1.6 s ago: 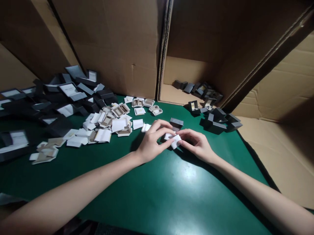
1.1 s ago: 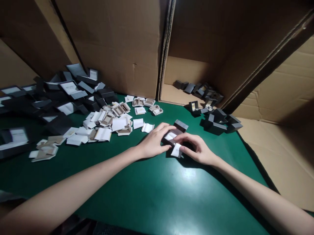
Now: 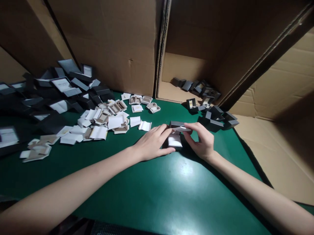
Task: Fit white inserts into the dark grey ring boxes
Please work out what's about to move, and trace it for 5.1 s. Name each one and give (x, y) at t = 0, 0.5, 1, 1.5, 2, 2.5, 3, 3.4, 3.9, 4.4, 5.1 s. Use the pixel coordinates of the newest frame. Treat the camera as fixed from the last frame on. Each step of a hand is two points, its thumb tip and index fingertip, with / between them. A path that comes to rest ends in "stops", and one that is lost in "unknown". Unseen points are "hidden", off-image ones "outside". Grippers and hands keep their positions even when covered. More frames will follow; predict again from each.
dark grey ring box: (176, 135) (176, 135) (177, 139) (178, 140) (179, 141) (178, 141) (181, 144) (170, 154) (134, 117) (83, 77) (101, 90)
white lid insert with flap: (181, 129) (180, 130) (177, 132) (177, 132) (178, 133) (178, 133) (181, 135) (171, 145) (135, 110) hidden hidden
dark grey ring box: (211, 121) (211, 121) (211, 121) (211, 121) (211, 121) (211, 121) (211, 121) (211, 121) (211, 121) (211, 121) (194, 122)
left hand: (175, 150)/(175, 133) (175, 150)/(174, 132) (177, 155)/(178, 129) (178, 156)/(176, 139) (178, 156)/(177, 139) (178, 156)/(177, 137) (180, 158)/(179, 139) (169, 150)/(173, 135) (136, 111)/(135, 107) (109, 99)/(105, 81) (153, 138)/(166, 130)
right hand: (186, 134)/(184, 128) (186, 132)/(185, 128) (182, 134)/(180, 131) (181, 135)/(182, 130) (180, 136)/(180, 127) (180, 134)/(181, 128) (180, 132)/(181, 130) (170, 146)/(172, 137) (173, 142)/(171, 137) (174, 146)/(171, 146) (193, 135)/(191, 125)

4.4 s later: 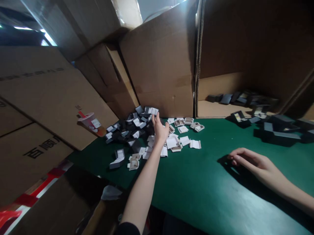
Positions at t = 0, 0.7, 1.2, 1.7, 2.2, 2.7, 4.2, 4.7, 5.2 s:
dark grey ring box: (152, 112) (161, 118) stops
dark grey ring box: (276, 134) (253, 134) (236, 147) (243, 142) (237, 142) stops
white folded ring cushion insert: (197, 127) (197, 127) (197, 127) (197, 127) (208, 130) (212, 139) (236, 149) (229, 144) (202, 126)
white lid insert with flap: (195, 144) (195, 144) (195, 144) (195, 144) (195, 144) (208, 150) hidden hidden (211, 150)
left hand: (166, 123)/(163, 112) (209, 151)/(221, 143) (203, 142)/(202, 130) (202, 141)/(206, 138) (208, 140)/(211, 135) (207, 146)/(217, 136) (239, 160)/(234, 150) (232, 151)/(227, 141) (186, 135)/(188, 122)
right hand: (235, 158)/(231, 158) (256, 146)/(249, 136) (239, 163)/(233, 157) (242, 158)/(230, 153) (240, 159)/(231, 157) (244, 156)/(236, 155) (244, 158)/(242, 155) (244, 161)/(236, 156) (242, 166)/(233, 165)

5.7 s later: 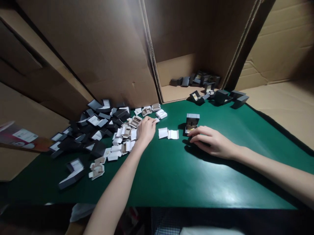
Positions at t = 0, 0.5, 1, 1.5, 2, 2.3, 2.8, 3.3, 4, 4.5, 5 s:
dark grey ring box: (192, 124) (192, 124) (192, 124) (192, 124) (192, 124) (192, 124) (192, 124) (192, 124) (192, 124) (191, 127) (194, 132)
white lid insert with flap: (173, 134) (173, 134) (173, 134) (189, 137) (190, 137) (191, 133) (191, 136) (194, 135) (196, 131) (194, 129) (194, 130)
flat white insert: (163, 133) (163, 133) (165, 131) (176, 134) stops
left hand: (155, 122)/(157, 121) (154, 121)/(156, 116) (165, 125)/(168, 126) (185, 135)/(184, 135) (184, 132)/(184, 129) (185, 132)/(188, 127) (191, 135)/(189, 136) (189, 134)/(190, 136) (186, 131)/(188, 129) (192, 140)/(192, 137) (198, 145)/(196, 141)
right hand: (196, 143)/(192, 144) (196, 143)/(191, 144) (196, 142)/(192, 143) (196, 137)/(191, 128) (196, 136)/(195, 133) (197, 132)/(198, 132) (194, 139)/(193, 141) (197, 132)/(196, 129) (202, 132)/(202, 134) (202, 132)/(197, 132) (199, 135)/(196, 136)

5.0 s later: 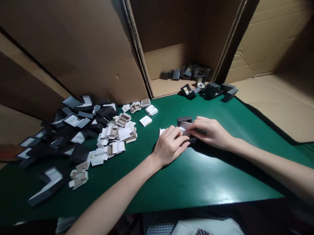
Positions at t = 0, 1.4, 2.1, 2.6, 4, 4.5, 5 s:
white folded ring cushion insert: (152, 110) (152, 110) (152, 110) (152, 110) (152, 110) (156, 112) (159, 120)
left hand: (189, 143)/(188, 139) (186, 140)/(187, 138) (185, 140)/(183, 139) (184, 140)/(184, 140) (162, 128)/(164, 116) (158, 123)/(159, 116) (159, 123)/(162, 119)
right hand: (190, 132)/(188, 134) (196, 131)/(184, 132) (196, 130)/(185, 131) (195, 132)/(183, 131) (195, 127)/(187, 126) (195, 129)/(187, 128) (190, 137)/(186, 134)

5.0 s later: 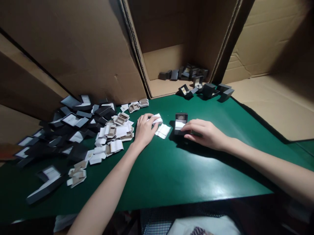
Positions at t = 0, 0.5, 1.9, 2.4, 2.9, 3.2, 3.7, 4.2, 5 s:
white folded ring cushion insert: (157, 119) (170, 121) (184, 139) (188, 130) (181, 123) (182, 131) (183, 130) (186, 127) (183, 130)
left hand: (157, 123)/(159, 119) (168, 129)/(172, 122) (174, 130)/(179, 127) (188, 146)/(183, 139) (181, 132)/(182, 122) (176, 126)/(182, 128) (182, 132)/(186, 127) (179, 133)/(177, 131) (179, 138)/(178, 136)
right hand: (187, 136)/(182, 133) (189, 134)/(186, 123) (186, 145)/(182, 141) (188, 140)/(194, 134) (192, 130)/(185, 123) (190, 135)/(184, 133) (188, 139)/(185, 127) (189, 132)/(185, 125) (185, 135)/(180, 131)

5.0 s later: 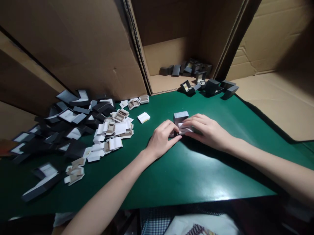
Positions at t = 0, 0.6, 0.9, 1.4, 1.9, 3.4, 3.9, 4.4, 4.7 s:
white folded ring cushion insert: (185, 128) (180, 130) (180, 130) (179, 129) (180, 130) (182, 127) (184, 127) (183, 129) (182, 129)
left hand: (180, 136)/(179, 134) (172, 131)/(178, 129) (181, 134)/(179, 130) (178, 132)/(180, 127) (181, 133)/(181, 128) (179, 132)/(186, 126) (182, 130)/(181, 133) (183, 138)/(182, 128) (184, 137)/(180, 126)
right hand: (186, 134)/(181, 129) (191, 129)/(183, 129) (190, 128)/(188, 129) (189, 131)/(188, 131) (190, 131)/(189, 132) (191, 125)/(189, 125) (188, 132)/(187, 126) (189, 132)/(188, 133) (188, 130)/(183, 125)

